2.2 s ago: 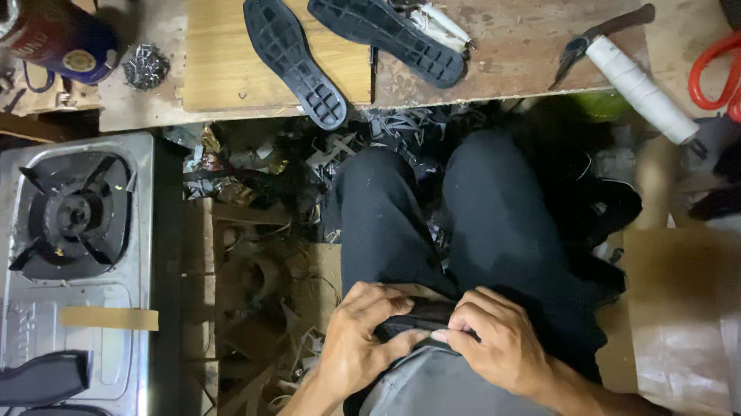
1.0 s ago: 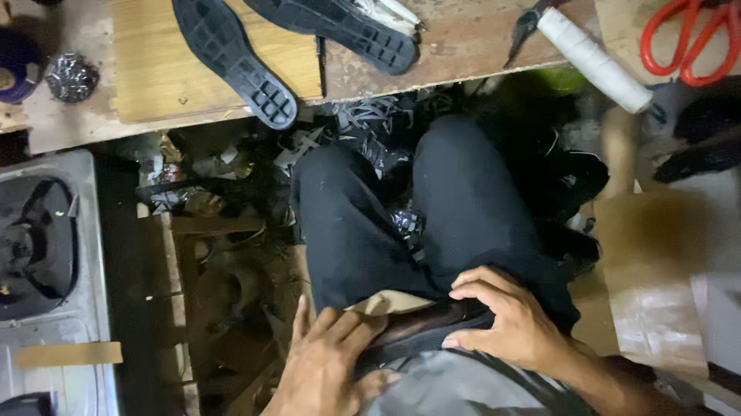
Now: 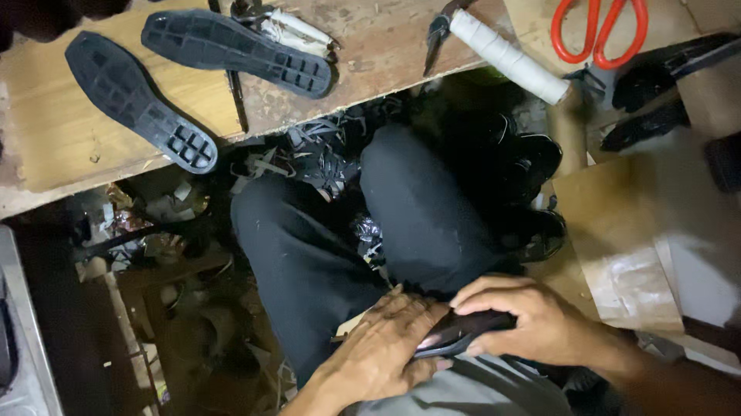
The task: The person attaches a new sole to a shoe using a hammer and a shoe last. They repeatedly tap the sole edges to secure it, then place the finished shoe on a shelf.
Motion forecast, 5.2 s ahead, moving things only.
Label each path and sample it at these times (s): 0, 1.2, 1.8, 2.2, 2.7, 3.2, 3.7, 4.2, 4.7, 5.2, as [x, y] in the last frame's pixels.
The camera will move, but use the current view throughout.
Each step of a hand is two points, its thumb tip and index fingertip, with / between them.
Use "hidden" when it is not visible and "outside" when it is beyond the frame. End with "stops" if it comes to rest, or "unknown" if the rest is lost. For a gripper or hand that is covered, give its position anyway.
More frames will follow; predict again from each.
dark brown shoe with black sole on a wooden last: [446, 332] [385, 318] [381, 340] [378, 344] [386, 343] [391, 344] [407, 336] [427, 334] stops
left hand: [443, 369]/[443, 303] [333, 337]/[325, 281] [369, 388]/[359, 326] [357, 392]/[351, 324] [381, 380]/[375, 332] [381, 387]/[375, 341] [396, 373]/[391, 311] [423, 371]/[422, 308] [422, 370]/[412, 309] [396, 385]/[391, 313]
right hand: [476, 348]/[466, 314] [445, 354]/[420, 285] [415, 363]/[401, 327] [395, 375]/[383, 345] [393, 367]/[406, 360] [407, 362]/[411, 325] [433, 366]/[427, 335] [443, 360]/[448, 343] [450, 358]/[445, 320] [464, 340]/[454, 314]

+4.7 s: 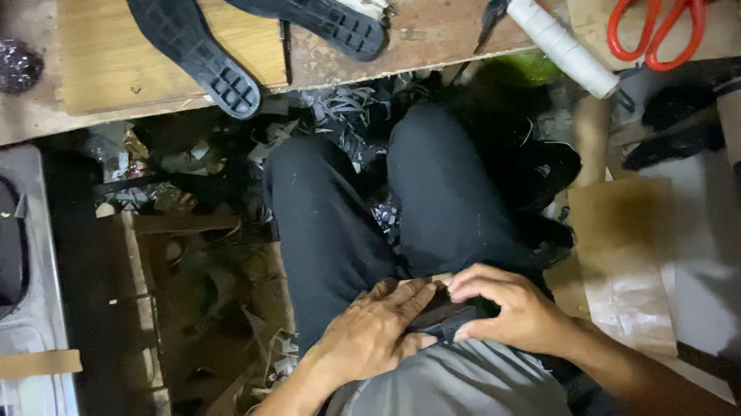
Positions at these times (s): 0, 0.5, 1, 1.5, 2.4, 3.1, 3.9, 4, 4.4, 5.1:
dark brown shoe with black sole on a wooden last: [440, 312] [439, 315] [396, 320] [415, 323] [434, 338] [437, 354] [414, 341] [416, 341] [424, 353] [430, 337]
left hand: [432, 346]/[427, 288] [405, 355]/[407, 287] [367, 350]/[355, 295] [409, 360]/[383, 295] [419, 381]/[395, 312] [426, 407]/[418, 357] [391, 383]/[382, 332] [397, 391]/[387, 342] [411, 413]/[404, 363] [409, 387]/[401, 307]
right hand: [460, 339]/[460, 302] [475, 325]/[468, 298] [416, 341]/[415, 299] [413, 355]/[425, 328] [429, 375]/[439, 356] [430, 389]/[452, 389] [400, 369]/[418, 352] [399, 375]/[424, 363] [419, 383]/[449, 359] [425, 364]/[440, 351]

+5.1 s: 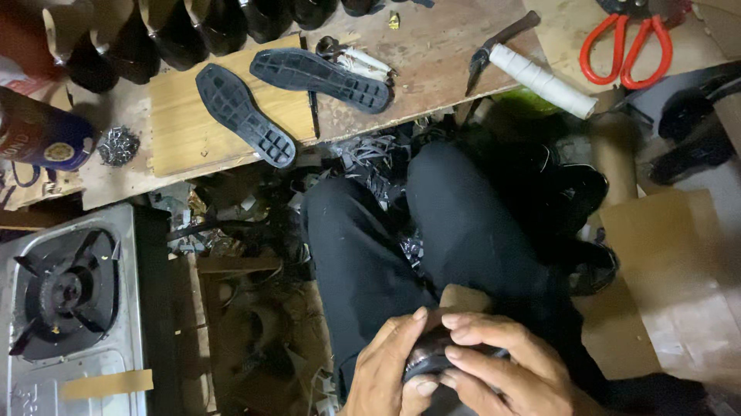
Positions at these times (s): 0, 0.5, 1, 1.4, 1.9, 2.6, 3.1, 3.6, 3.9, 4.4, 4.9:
dark brown shoe with black sole on a wooden last: [449, 340] [462, 367] [473, 377] [455, 352] [446, 296] [431, 284] [433, 277] [422, 261] [418, 249] [420, 245] [419, 243]
cobbler's hammer with white-wrapped handle: [528, 73] [528, 73] [528, 73] [528, 73] [528, 73] [529, 62] [534, 69] [522, 217] [511, 217] [511, 224] [525, 201]
left hand: [432, 387]/[420, 314] outside/[446, 359] outside/[459, 359] [378, 299]/[412, 267] [425, 263]/[374, 183] [382, 207]/[398, 189] [393, 198]/[414, 190] [394, 197]/[418, 195] [397, 195]/[419, 195] [419, 196]/[425, 203] [409, 192]/[427, 201]
right hand: [448, 369]/[459, 351] [470, 409]/[505, 388] outside/[502, 402] [506, 326]/[447, 286] [482, 334]/[476, 278] [492, 46]/[501, 12] [489, 62]/[487, 19] [476, 212]/[462, 191] [454, 214]/[439, 196] [448, 213]/[430, 201] [459, 207]/[439, 191]

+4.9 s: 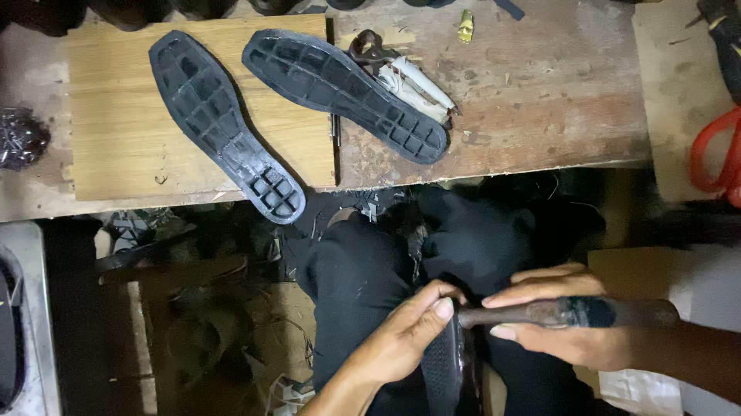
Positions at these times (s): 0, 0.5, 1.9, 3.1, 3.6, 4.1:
dark brown shoe with black sole on a wooden last: [456, 374] [456, 382] [439, 398] outside outside outside
cobbler's hammer with white-wrapped handle: [577, 324] [561, 315] [539, 369] outside outside outside
left hand: [451, 302]/[463, 304] [437, 303]/[456, 303] [469, 350]/[432, 286] outside/[504, 370] outside outside
right hand: [512, 338]/[486, 306] [507, 333]/[491, 299] [495, 361]/[483, 335] outside/[559, 395] outside outside

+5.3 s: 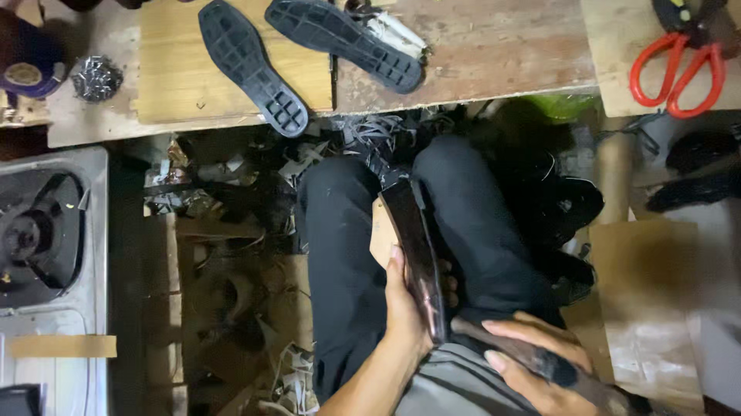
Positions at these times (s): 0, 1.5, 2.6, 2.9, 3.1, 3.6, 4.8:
dark brown shoe with black sole on a wooden last: [408, 254] [420, 262] [418, 259] [424, 260] [427, 256] [426, 252] [436, 338]
cobbler's hammer with white-wrapped handle: [546, 374] [489, 255] [514, 271] [519, 262] [523, 239] [530, 236] [501, 338]
left hand: [389, 249]/[443, 263] [411, 274]/[441, 280] [426, 222]/[420, 203] [434, 241]/[426, 216] [439, 251]/[427, 226] [437, 256]/[428, 229] [436, 357]/[429, 319]
right hand: [495, 366]/[495, 339] [460, 237]/[467, 264] [480, 262]/[473, 259] [482, 249]/[479, 256] [475, 239]/[471, 242] [485, 237]/[487, 254] [481, 352]/[481, 271]

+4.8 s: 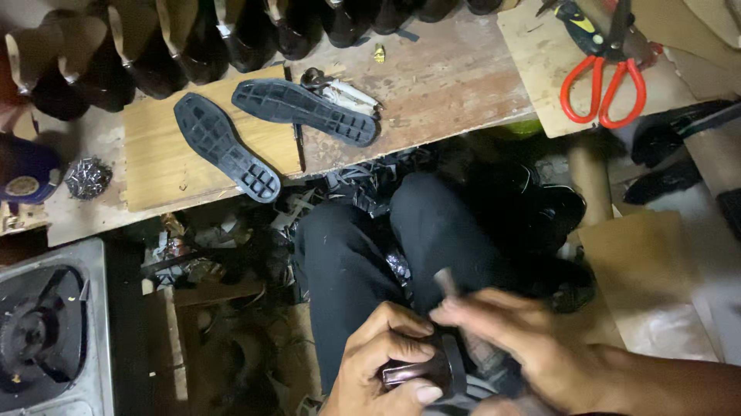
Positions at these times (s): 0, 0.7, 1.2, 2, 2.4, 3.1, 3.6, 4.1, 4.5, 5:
dark brown shoe with black sole on a wooden last: [431, 374] [426, 307] [416, 297] [417, 296] [416, 293] [393, 231] [398, 223] [400, 222] [401, 217] [409, 219]
cobbler's hammer with white-wrapped handle: [492, 364] [557, 341] [544, 348] [515, 307] [471, 243] [453, 301] [436, 261] [467, 242] [665, 309] [681, 323]
left hand: [433, 394]/[423, 356] [415, 332]/[427, 311] [425, 325]/[429, 309] [429, 329]/[429, 308] [423, 326]/[425, 305] [358, 261]/[343, 234] [355, 239]/[350, 230] [365, 235]/[352, 216] [408, 256]/[396, 177] [409, 254]/[398, 179]
right hand: [477, 381]/[461, 301] [512, 332]/[492, 302] [495, 354]/[484, 338] [464, 296]/[466, 289] [436, 227]/[445, 241] [452, 320]/[443, 273] [427, 281]/[427, 253] [453, 266]/[463, 244] [560, 269]/[554, 238] [581, 308]/[568, 282]

